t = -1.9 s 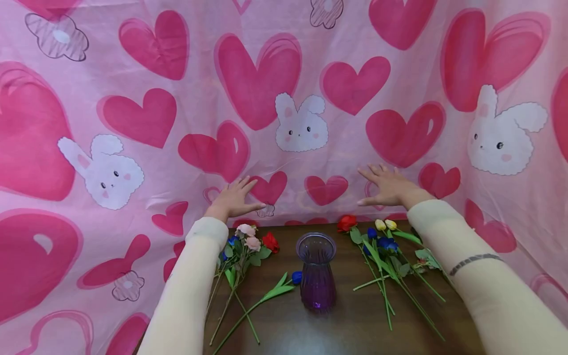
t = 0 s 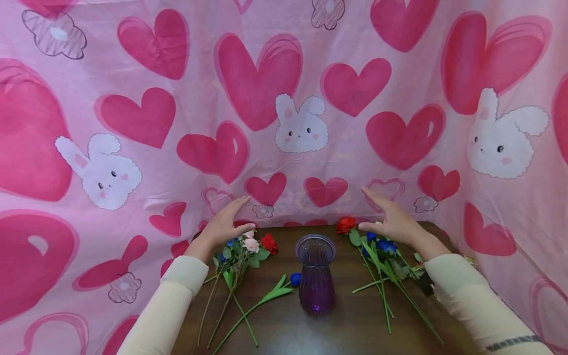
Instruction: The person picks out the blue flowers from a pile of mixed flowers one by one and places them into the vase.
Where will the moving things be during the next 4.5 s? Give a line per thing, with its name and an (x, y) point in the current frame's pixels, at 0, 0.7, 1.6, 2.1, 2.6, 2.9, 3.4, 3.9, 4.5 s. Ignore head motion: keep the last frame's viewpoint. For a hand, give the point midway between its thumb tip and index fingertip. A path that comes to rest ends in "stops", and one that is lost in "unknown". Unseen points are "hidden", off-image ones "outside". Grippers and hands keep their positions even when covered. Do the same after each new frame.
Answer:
left hand: (251, 213) (247, 229) (246, 265) (252, 287) (258, 305) (257, 310) (245, 322) (237, 331) (235, 335)
right hand: (362, 207) (349, 231) (329, 257) (321, 263) stops

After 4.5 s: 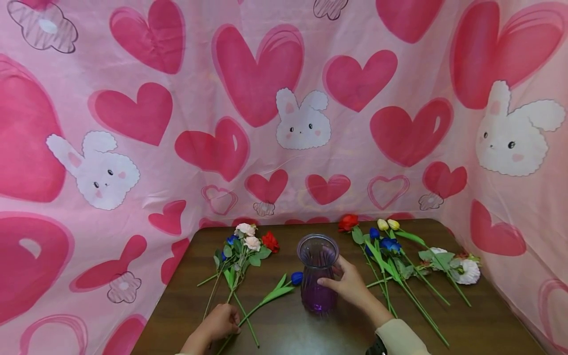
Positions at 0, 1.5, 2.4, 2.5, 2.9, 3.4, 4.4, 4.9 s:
blue tulip: (264, 300) (267, 256) (284, 216) (287, 213) (296, 205) (308, 203) (317, 202) (323, 193)
left hand: (236, 335) (251, 290) (274, 256) (277, 253) (288, 248) (297, 249) (306, 254) (293, 250)
right hand: (321, 267) (321, 267) (337, 250) (339, 244) (324, 232) (305, 225) (309, 224) (319, 208)

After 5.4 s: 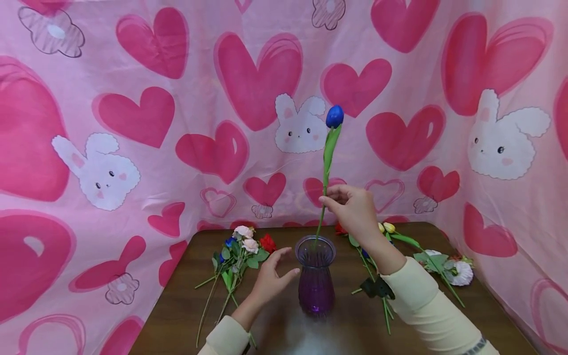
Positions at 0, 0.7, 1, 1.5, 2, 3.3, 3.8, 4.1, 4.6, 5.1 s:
blue tulip: (325, 183) (312, 204) (306, 214) (296, 225) (291, 232) (292, 238) stops
left hand: (296, 262) (313, 274) stops
right hand: (321, 198) (311, 218) (306, 228) (299, 240) (298, 248) (301, 254) (301, 253) (302, 247) (315, 233) (326, 252)

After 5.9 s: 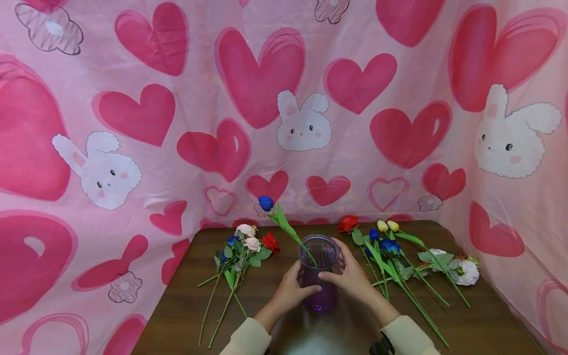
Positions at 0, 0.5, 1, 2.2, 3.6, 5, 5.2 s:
left hand: (317, 273) (317, 273) (317, 272) (243, 266) (216, 282) (213, 286) (213, 288)

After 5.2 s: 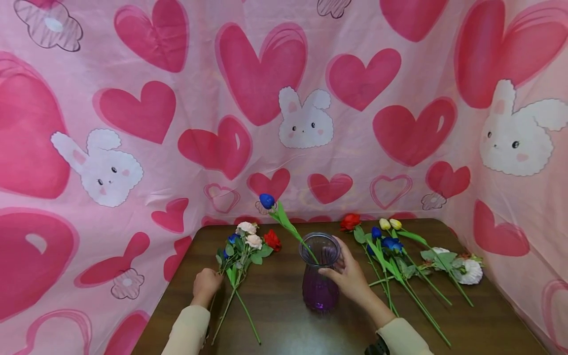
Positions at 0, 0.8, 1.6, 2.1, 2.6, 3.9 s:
blue rose: (221, 272) (218, 270) (209, 260) (210, 237) (212, 216) (283, 193)
left hand: (214, 286) (215, 281) (207, 266) (210, 243) (213, 220) (286, 199)
right hand: (327, 255) (327, 255) (327, 255) (327, 255) (329, 256) (328, 225)

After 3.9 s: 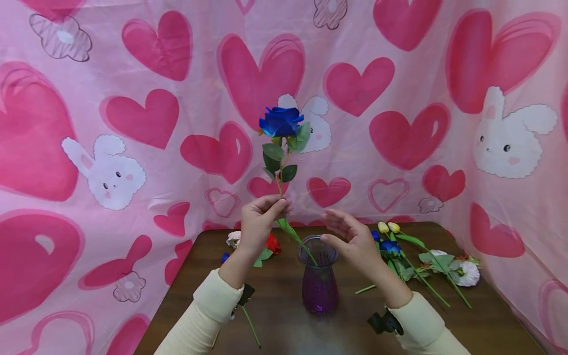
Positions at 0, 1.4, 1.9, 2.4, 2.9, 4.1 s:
blue rose: (281, 194) (312, 199) (314, 200) (319, 195) (313, 205) (304, 222)
left hand: (285, 201) (316, 205) (307, 203) (295, 244) (297, 265) (317, 267)
right hand: (325, 225) (312, 232) (313, 226) (318, 222) (315, 231) (312, 248)

